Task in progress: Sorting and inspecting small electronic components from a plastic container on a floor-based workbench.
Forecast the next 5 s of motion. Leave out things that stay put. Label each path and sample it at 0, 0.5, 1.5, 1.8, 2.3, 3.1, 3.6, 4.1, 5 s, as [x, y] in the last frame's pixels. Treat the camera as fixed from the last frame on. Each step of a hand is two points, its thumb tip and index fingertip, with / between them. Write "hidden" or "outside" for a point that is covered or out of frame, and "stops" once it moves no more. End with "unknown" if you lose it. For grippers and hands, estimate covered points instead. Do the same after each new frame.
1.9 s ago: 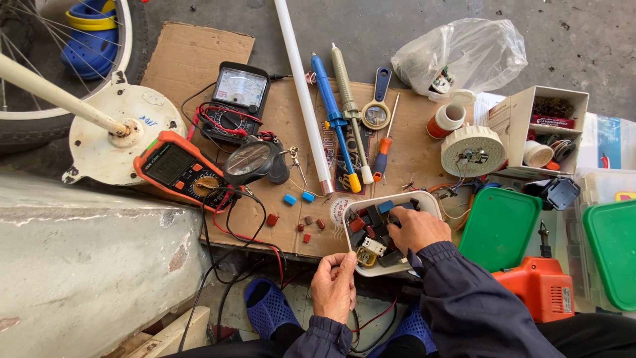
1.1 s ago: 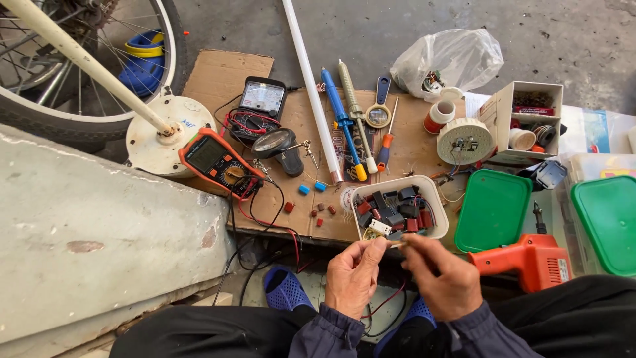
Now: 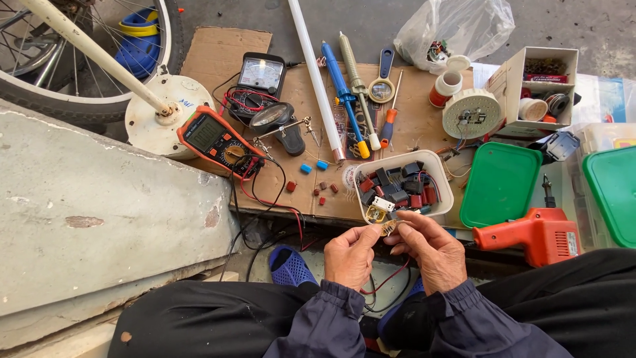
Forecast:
small yellowish circuit board: [389, 228] [391, 228] [395, 225] [376, 197] hidden hidden hidden hidden hidden
left hand: [374, 229]/[376, 232] [375, 230]/[378, 230] [386, 237]/[387, 237] [372, 206]/[369, 211] [411, 198]/[406, 184] [388, 182]/[376, 189] [397, 191]/[393, 178] [392, 196]/[389, 194] [406, 204]/[401, 198]
right hand: [404, 231]/[400, 214] [402, 230]/[400, 212] [408, 228]/[406, 213] [439, 218]/[436, 209] [437, 222]/[435, 209] [445, 219]/[439, 207] [448, 222]/[442, 210] [466, 219]/[457, 205] [463, 220]/[455, 205]

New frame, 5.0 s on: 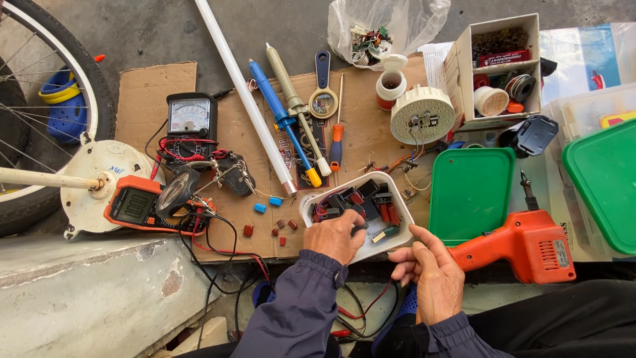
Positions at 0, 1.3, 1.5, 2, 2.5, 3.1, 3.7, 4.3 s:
white plastic container of components: [358, 216] [356, 218] [360, 214] [344, 215] stops
red film capacitor: hidden hidden hidden hidden [264, 294] [271, 296] [283, 296] [290, 300]
small seven-segment display: [378, 237] [378, 237] [378, 237] hidden hidden hidden [340, 236] [363, 231]
left hand: [362, 231]/[356, 225] [319, 237]/[319, 211] [214, 261]/[219, 243] [240, 277]/[243, 256] [250, 276]/[258, 256] [259, 278]/[265, 258] [271, 277]/[280, 258] [282, 280]/[292, 264]
right hand: [421, 247]/[413, 227] [412, 245]/[405, 225] [396, 240]/[390, 220] [362, 226]/[354, 206] [388, 224]/[385, 215] [379, 219]/[388, 216] [359, 240]/[360, 236] [374, 236]/[378, 219]

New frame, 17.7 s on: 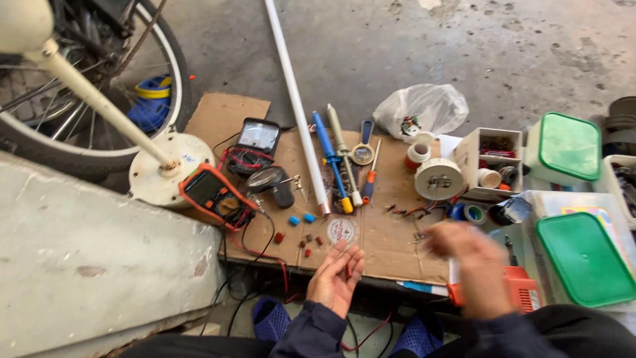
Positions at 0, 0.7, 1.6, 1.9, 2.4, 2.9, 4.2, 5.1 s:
red film capacitor: hidden hidden [334, 271] [337, 270] [342, 267] [348, 265] stops
left hand: [344, 258]/[345, 242] [332, 261]/[334, 248] [310, 253]/[338, 241] [314, 252]/[342, 241] [342, 266]/[348, 258] [342, 267]/[338, 258] [345, 274]/[347, 256] [345, 274]/[348, 257]
right hand: [451, 231]/[436, 227] [378, 241]/[376, 235] [336, 286]/[337, 269] [340, 284]/[340, 270] [347, 280]/[351, 268] [354, 272]/[352, 256] [364, 266]/[359, 259] [364, 266]/[358, 259]

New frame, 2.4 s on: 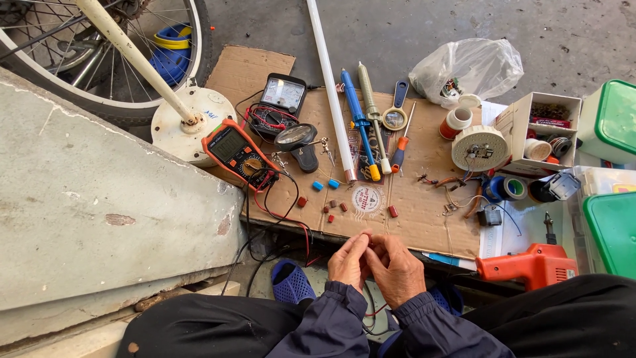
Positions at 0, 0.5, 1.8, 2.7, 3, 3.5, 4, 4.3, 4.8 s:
right hand: [369, 253]/[373, 242] [377, 245]/[375, 229] [385, 240]/[380, 232] stops

